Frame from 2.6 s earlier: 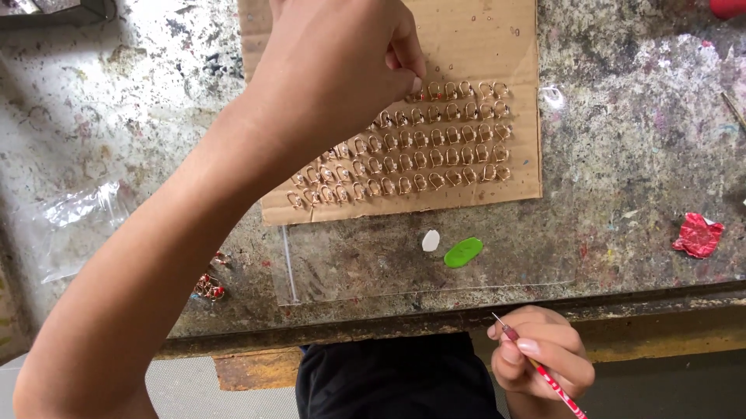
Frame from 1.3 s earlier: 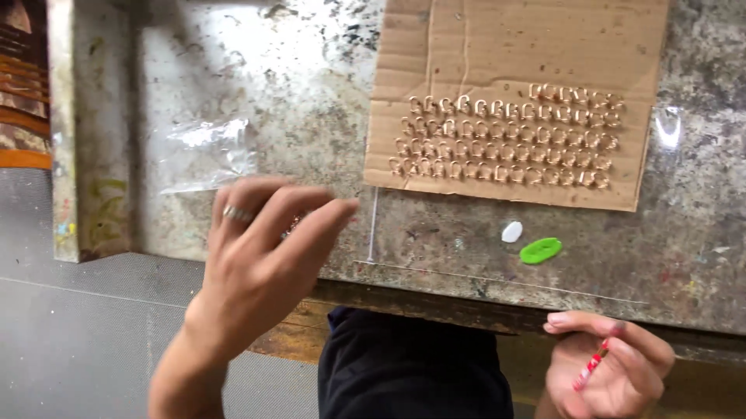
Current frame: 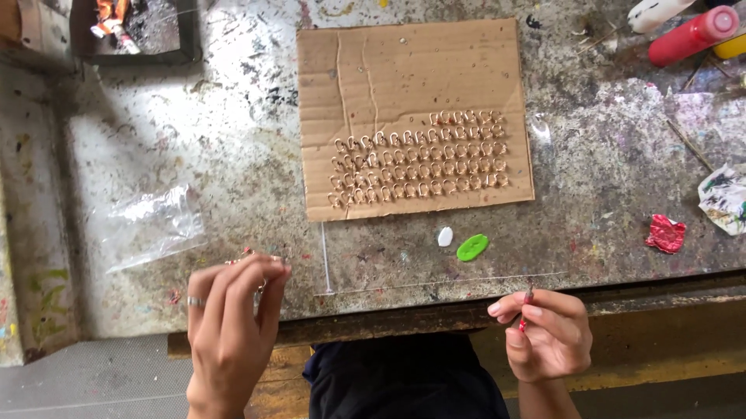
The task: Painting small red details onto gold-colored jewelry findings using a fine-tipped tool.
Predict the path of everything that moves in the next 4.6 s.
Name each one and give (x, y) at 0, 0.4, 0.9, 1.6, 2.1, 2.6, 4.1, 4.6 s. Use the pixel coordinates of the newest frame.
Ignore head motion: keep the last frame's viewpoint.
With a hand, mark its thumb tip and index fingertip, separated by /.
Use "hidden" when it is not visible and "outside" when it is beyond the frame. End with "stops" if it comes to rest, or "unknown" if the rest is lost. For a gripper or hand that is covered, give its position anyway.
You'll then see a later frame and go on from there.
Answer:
red fine-tipped painting tool: (526, 314) (524, 310) (530, 311) (542, 314) (538, 307) (545, 303) (744, 265) (550, 328)
gold jewelry finding with red detail: hidden hidden (379, 336) (363, 334) (367, 331) hidden hidden (389, 335)
left hand: (287, 270)/(275, 266) (335, 324)/(329, 328) (392, 337)/(378, 334) (363, 331)/(352, 337) (377, 334)/(361, 335) (370, 325)/(365, 318) unknown
right hand: (519, 332)/(527, 314) (520, 321)/(524, 314) (520, 316)/(544, 303) (547, 320)/(556, 310) (541, 314)/(562, 313) (549, 309)/(570, 300) outside/(743, 243) (559, 340)/(581, 306)

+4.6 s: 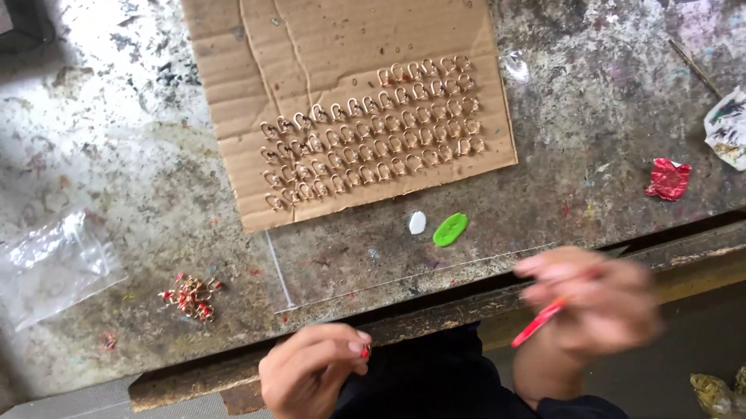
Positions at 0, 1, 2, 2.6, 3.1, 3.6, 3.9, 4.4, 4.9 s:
red fine-tipped painting tool: (548, 314) (507, 272) (430, 343) (411, 344) stops
gold jewelry finding with red detail: (365, 351) (363, 325) (354, 327) (348, 329) stops
left hand: (362, 348)/(360, 352) (359, 323)/(355, 325) (343, 327)/(344, 327) (338, 329)/(338, 328) stops
right hand: (558, 329)/(580, 284) (479, 254)/(494, 258) (397, 348)/(399, 342) (372, 337)/(383, 337) stops

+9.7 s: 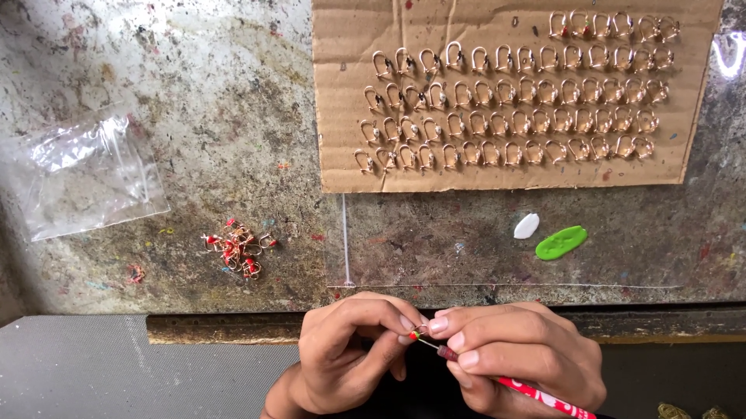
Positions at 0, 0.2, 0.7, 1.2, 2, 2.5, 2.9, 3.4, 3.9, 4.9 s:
red fine-tipped painting tool: (506, 381) (507, 381) (506, 382) (519, 381) (526, 382) (521, 386) (508, 382) (500, 379) (495, 378) (495, 376)
gold jewelry finding with red detail: (417, 333) (417, 334) (417, 335) (419, 333) (425, 353) (419, 348) (416, 343) stops
left hand: (404, 331)/(405, 330) (404, 331)/(405, 331) (404, 331)/(404, 331) (409, 336)/(405, 334) (416, 350)/(414, 351) (410, 340)/(409, 331) (406, 330)/(410, 332) stops
right hand: (456, 363)/(466, 360) (456, 364)/(469, 359) (456, 364)/(467, 361) (475, 364)/(482, 356) (483, 375)/(482, 365) (471, 366)/(472, 368) (457, 368)/(459, 364) (451, 369)/(455, 360) stops

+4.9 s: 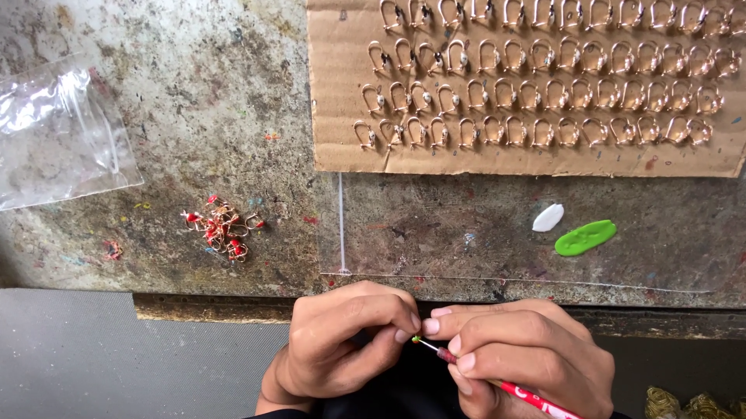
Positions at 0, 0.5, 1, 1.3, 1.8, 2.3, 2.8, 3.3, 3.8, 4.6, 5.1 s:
red fine-tipped painting tool: (505, 385) (504, 385) (502, 385) (502, 383) (501, 383) (502, 381) (502, 380) (500, 380) (548, 408) outside outside
gold jewelry finding with red detail: (415, 339) (416, 338) (417, 338) (417, 338) (416, 339) (416, 339) (416, 337) (415, 338) (416, 338) (379, 313) (386, 315)
left hand: (404, 323)/(411, 327) (403, 324)/(410, 328) (402, 323)/(410, 330) (403, 323)/(409, 330) (402, 322)/(409, 332) (401, 323)/(407, 330) (401, 325)/(407, 331) (401, 324)/(407, 330) (403, 325)/(408, 323) (375, 310)/(366, 306) (358, 302)/(354, 299)
right hand: (458, 369)/(460, 363) (457, 369)/(460, 367) (457, 370)/(460, 367) (458, 369)/(462, 367) (460, 371)/(461, 365) (462, 367)/(464, 366) (463, 361)/(465, 366) (461, 358)/(464, 366) (505, 384)/(526, 388) outside outside

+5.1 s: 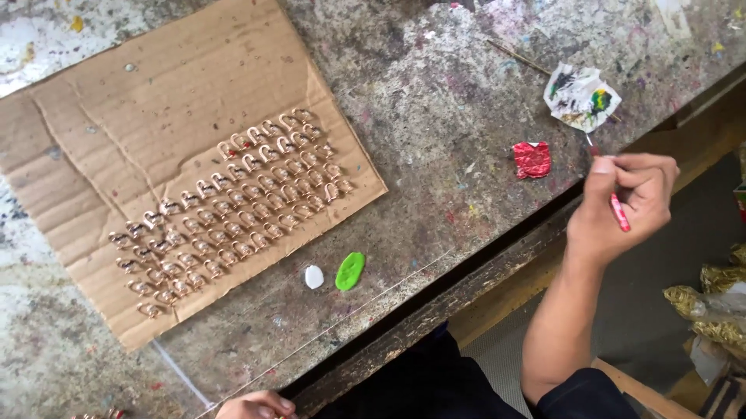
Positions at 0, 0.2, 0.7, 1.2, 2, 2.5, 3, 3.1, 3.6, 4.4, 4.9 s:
red fine-tipped painting tool: (610, 189) (618, 191) (394, 314) (345, 308) (316, 413) (308, 416) stops
gold jewelry finding with red detail: (285, 416) (285, 416) outside (273, 417) outside outside stops
left hand: (273, 418)/(274, 418) (274, 410)/outside (274, 416)/(271, 418) (260, 414)/(264, 418) outside outside stops
right hand: (610, 154)/(606, 185) (620, 164)/(612, 186) (358, 308)/(362, 300) (308, 303)/(319, 296) outside outside/(282, 418) outside/(276, 418) outside/(276, 418) outside outside outside/(284, 418)

